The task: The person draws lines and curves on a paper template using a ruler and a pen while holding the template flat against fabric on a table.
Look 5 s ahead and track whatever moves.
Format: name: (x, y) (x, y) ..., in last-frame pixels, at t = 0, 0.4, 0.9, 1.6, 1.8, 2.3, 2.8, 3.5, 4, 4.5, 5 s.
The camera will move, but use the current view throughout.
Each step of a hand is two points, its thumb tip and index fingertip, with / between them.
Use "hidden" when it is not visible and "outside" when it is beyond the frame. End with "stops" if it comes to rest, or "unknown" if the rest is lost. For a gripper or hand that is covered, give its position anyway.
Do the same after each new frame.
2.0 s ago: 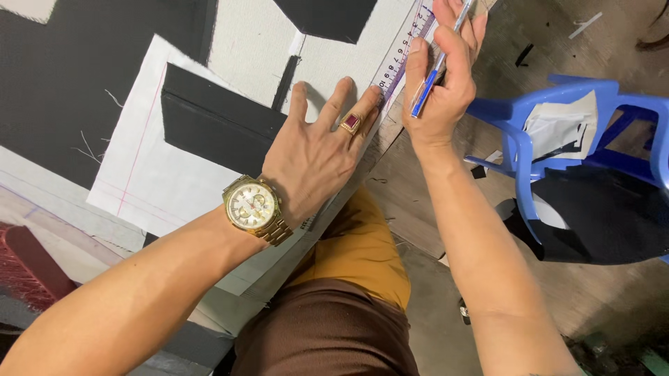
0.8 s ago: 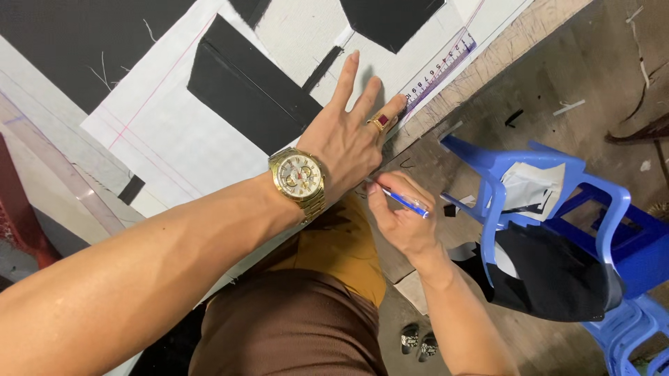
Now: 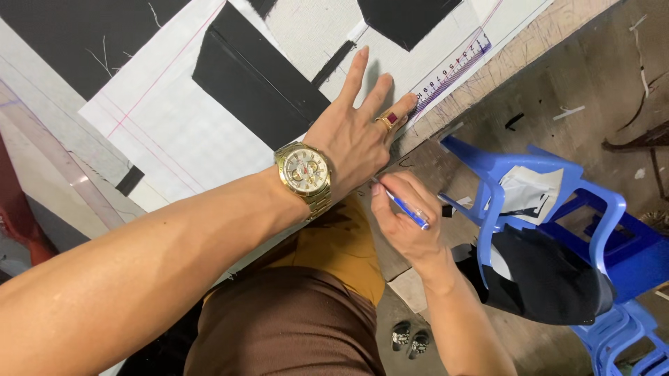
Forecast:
blue ballpoint pen: (402, 206) (426, 186) (376, 220) (423, 183) (384, 216) (439, 160) (452, 145) (474, 124) (539, 142) (412, 197) (342, 143)
clear straight ruler: (431, 88) (431, 87) (431, 87) (431, 86) (430, 86) (428, 85) (430, 84) (426, 82) (416, 94) (322, 188) (218, 101)
left hand: (363, 167)/(377, 150) (370, 163)/(388, 139) (360, 167)/(379, 150) (364, 167)/(387, 142) (361, 170)/(381, 145) (360, 166)/(379, 149) (354, 172)/(380, 161) (359, 170)/(373, 156) (352, 165)/(400, 122) (288, 207)/(294, 201) outside
right hand: (381, 184)/(379, 186) (400, 166)/(401, 162) (363, 196)/(366, 200) (394, 165)/(396, 168) (366, 196)/(366, 196) (412, 148)/(403, 162) (431, 130)/(428, 133) (448, 112)/(443, 108) (521, 119)/(529, 104) (394, 179)/(398, 159) (330, 150)/(330, 127)

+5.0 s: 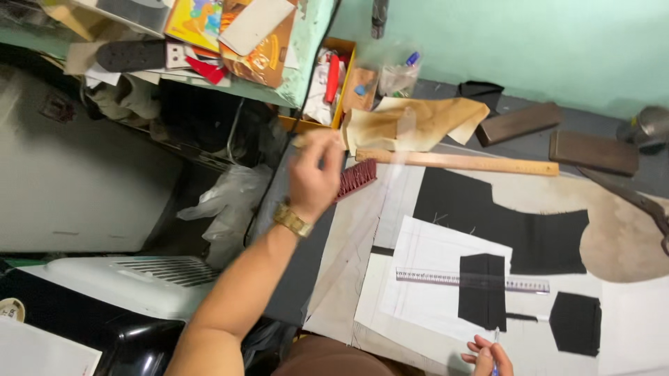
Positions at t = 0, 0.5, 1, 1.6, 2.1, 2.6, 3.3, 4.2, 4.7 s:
blue ballpoint pen: (495, 357) (491, 316) (481, 324) (454, 373) outside (461, 369) (453, 300) (456, 292) (447, 300)
cardboard template with rounded corner: (259, 54) (263, 43) (170, 69) outside outside outside (423, 325) (416, 319) (415, 320)
left hand: (333, 142)/(338, 137) (247, 58)/(246, 78) (168, 107)/(180, 143) outside outside outside (413, 336)/(392, 325) (403, 336)/(390, 317) (395, 345)/(391, 323)
right hand: (486, 353)/(493, 343) (481, 315)/(488, 304) (472, 309)/(472, 299) outside outside outside (444, 311)/(439, 306) (442, 299)/(436, 296) (437, 310)/(430, 306)

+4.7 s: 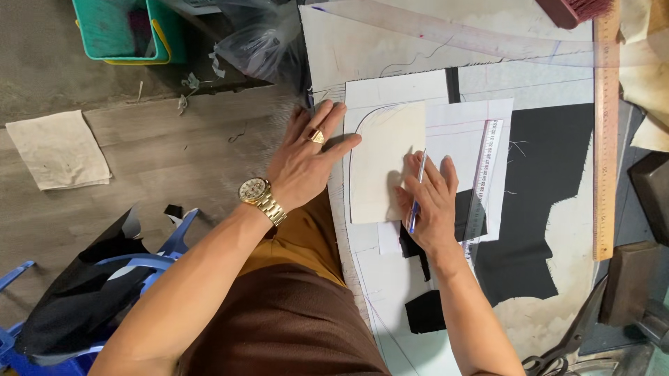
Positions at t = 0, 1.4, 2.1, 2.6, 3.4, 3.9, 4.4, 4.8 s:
left hand: (334, 155)/(359, 139) (344, 153)/(363, 135) (343, 153)/(359, 135) (344, 151)/(359, 135) (347, 159)/(356, 136) (335, 154)/(355, 137) (351, 167)/(357, 136) (351, 165)/(361, 136)

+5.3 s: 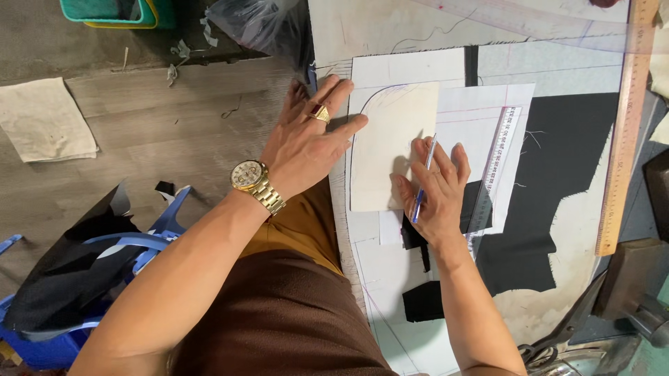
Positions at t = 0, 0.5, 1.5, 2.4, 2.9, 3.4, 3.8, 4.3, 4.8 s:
left hand: (347, 140)/(363, 124) (355, 148)/(364, 124) (356, 149)/(366, 120) (350, 147)/(366, 123) (358, 159)/(363, 123) stops

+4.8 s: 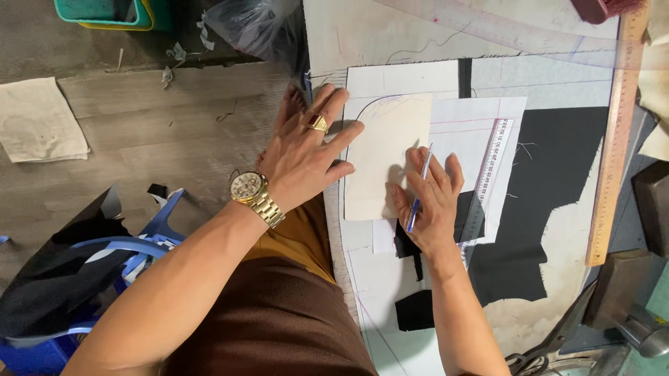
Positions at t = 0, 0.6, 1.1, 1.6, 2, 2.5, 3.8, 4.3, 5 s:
blue ballpoint pen: (419, 190) (423, 188) (398, 147) (395, 139) (332, 80) (381, 87) (324, 148) (331, 214) (320, 201)
left hand: (352, 164)/(361, 125) (352, 164)/(358, 128) (354, 161)/(360, 125) (379, 176)/(395, 172) (350, 84)/(348, 81) (398, 90)/(403, 87) (342, 143)/(353, 137) (342, 202)/(351, 191) (337, 196)/(343, 191)
right hand: (391, 183)/(405, 176) (394, 183)/(409, 172) (382, 138)/(383, 127) (386, 138)/(399, 110) (357, 145)/(363, 124) (359, 152)/(363, 120) (356, 161)/(361, 129) (355, 178)/(355, 136) (354, 185)/(356, 136)

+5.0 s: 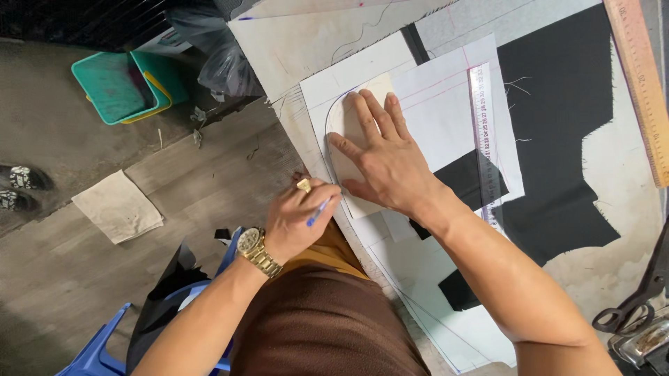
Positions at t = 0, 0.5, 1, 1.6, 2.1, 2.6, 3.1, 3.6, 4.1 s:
blue ballpoint pen: (320, 210) (310, 183) (315, 184) (312, 174) (304, 133) (303, 115) (301, 128) (314, 110) (334, 220)
left hand: (336, 199)/(338, 194) (325, 174)/(329, 169) (331, 176)/(334, 172) (328, 161)/(331, 153) (323, 122)/(325, 119) (324, 112)/(326, 113) (325, 118)/(325, 114) (336, 103)/(336, 100) (344, 202)/(343, 198)
right hand: (347, 185)/(332, 139) (348, 187)/(335, 147) (345, 180)/(337, 151) stops

